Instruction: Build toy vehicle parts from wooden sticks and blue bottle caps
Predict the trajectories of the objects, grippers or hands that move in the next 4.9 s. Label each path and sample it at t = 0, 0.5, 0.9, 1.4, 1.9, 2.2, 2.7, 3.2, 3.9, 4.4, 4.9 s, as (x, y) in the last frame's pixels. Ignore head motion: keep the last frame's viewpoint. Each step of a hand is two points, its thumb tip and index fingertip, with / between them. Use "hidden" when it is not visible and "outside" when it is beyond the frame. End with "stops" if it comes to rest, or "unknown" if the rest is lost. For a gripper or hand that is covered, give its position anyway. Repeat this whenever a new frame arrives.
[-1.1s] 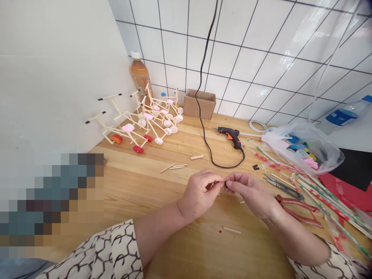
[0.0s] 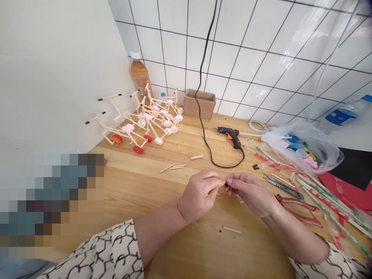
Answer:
short wooden stick with black tip: (224, 183) (224, 183) (223, 183) (222, 181) (223, 182) (223, 182) (222, 176) (223, 181) (220, 177) (215, 170) (210, 162)
left hand: (219, 182)/(228, 188) (219, 183)/(226, 189) (221, 183)/(225, 188) (220, 182)/(221, 186) (218, 181)/(221, 188) (220, 181)/(222, 189) (219, 177)/(220, 180) (222, 182)/(222, 185) (223, 178)/(224, 177) (218, 170)/(218, 171) (213, 164)/(213, 162)
right hand: (225, 181)/(225, 187) (225, 182)/(225, 187) (224, 182)/(225, 186) (224, 183)/(223, 182) (224, 183)/(223, 184) (224, 184)/(223, 186) (224, 186)/(224, 189) (226, 182)/(227, 180) (234, 174)/(236, 180) (240, 143)/(244, 145) unknown

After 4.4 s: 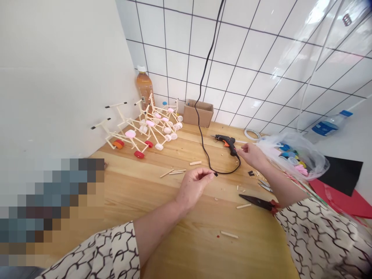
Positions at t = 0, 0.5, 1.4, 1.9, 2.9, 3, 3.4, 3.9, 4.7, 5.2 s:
black and orange hot glue gun: (227, 141) (232, 144) (248, 156) (236, 170) (236, 170) (236, 170) (240, 169) (237, 171) (238, 172) (243, 144)
short wooden stick with black tip: (213, 174) (208, 167) (206, 164) (206, 165) (206, 165) stops
left hand: (216, 175)/(215, 176) (212, 169)/(211, 167) (209, 167)/(209, 163) (209, 166)/(208, 163) (209, 166)/(209, 164) (209, 167)/(209, 164) (209, 167)/(209, 165) (211, 167)/(210, 165) stops

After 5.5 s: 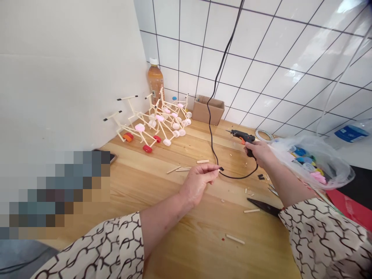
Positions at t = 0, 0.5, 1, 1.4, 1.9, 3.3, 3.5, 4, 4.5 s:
black and orange hot glue gun: (245, 139) (235, 141) stops
short wooden stick with black tip: (219, 170) (221, 172) (225, 175) (225, 176) (226, 177) (227, 183) (227, 181) (227, 183) (230, 181)
left hand: (223, 172)/(222, 169) (224, 173)/(224, 171) (228, 178)/(229, 175) (228, 179)/(230, 176) (227, 180)/(229, 177) (221, 186)/(231, 194) (227, 185)/(231, 184) (222, 182)/(225, 188) (228, 180)/(230, 187)
right hand: (242, 141)/(242, 143) (233, 148)/(234, 150) (230, 179)/(229, 178) (229, 180)/(228, 179) (229, 179)/(228, 181) (229, 182)/(228, 186) (231, 179)/(230, 183) (231, 182)/(231, 184) (244, 176)/(232, 179)

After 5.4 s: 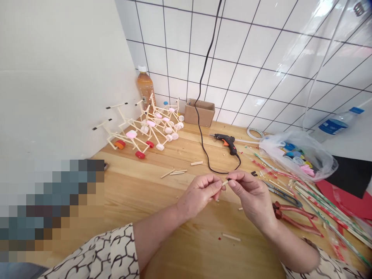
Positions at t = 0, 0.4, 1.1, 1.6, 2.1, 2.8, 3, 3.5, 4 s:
short wooden stick with black tip: (225, 183) (226, 185) (225, 181) (217, 177) (219, 177) (218, 178) (218, 179) (216, 176) (214, 175)
left hand: (224, 182)/(223, 191) (226, 183)/(224, 194) (226, 181)/(223, 188) (220, 176)/(216, 178) (221, 179)/(220, 175) (221, 180)/(223, 176) (221, 179)/(223, 177) (219, 176)/(220, 175) (218, 175)/(218, 173)
right hand: (230, 182)/(229, 178) (230, 187)/(228, 174) (225, 182)/(224, 184) (216, 181)/(216, 185) (221, 177)/(221, 180) (220, 180)/(220, 183) (220, 180)/(220, 183) (232, 162)/(231, 166) (229, 145)/(231, 147)

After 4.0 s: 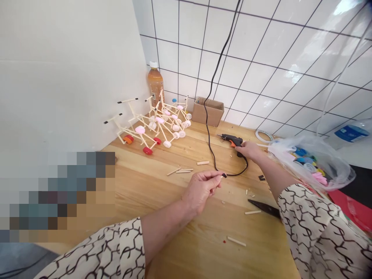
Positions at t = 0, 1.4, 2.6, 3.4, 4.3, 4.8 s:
black and orange hot glue gun: (234, 141) (273, 190) (262, 197) (261, 198) (270, 173) (262, 188)
right hand: (236, 147)/(238, 149) (271, 208)/(268, 200) (259, 214)/(257, 198) (260, 214)/(258, 204) (269, 184)/(266, 183) (260, 204)/(255, 188)

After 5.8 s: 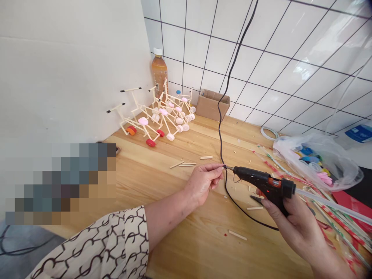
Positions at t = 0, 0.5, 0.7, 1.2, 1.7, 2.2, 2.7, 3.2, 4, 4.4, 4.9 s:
black and orange hot glue gun: (266, 185) (267, 186) (272, 182) (260, 145) (239, 145) stops
short wooden stick with black tip: (223, 167) (222, 167) (223, 167) (224, 169) (227, 172) (233, 180) (232, 176) (235, 180) (232, 185) stops
left hand: (227, 170)/(226, 168) (227, 169)/(226, 168) (227, 169)/(226, 167) (229, 172)/(227, 169) (233, 174)/(230, 172) (236, 181)/(236, 170) (234, 178)/(235, 168) (238, 183)/(235, 168) (234, 179)/(231, 170) stops
right hand: (263, 202)/(259, 187) (263, 202)/(260, 188) (268, 198)/(266, 183) (254, 150)/(259, 154) (237, 151)/(241, 155) (247, 175)/(243, 170) (232, 187)/(229, 182) (225, 190)/(221, 186) (225, 193)/(227, 196) (225, 193)/(228, 199) (228, 193)/(229, 203)

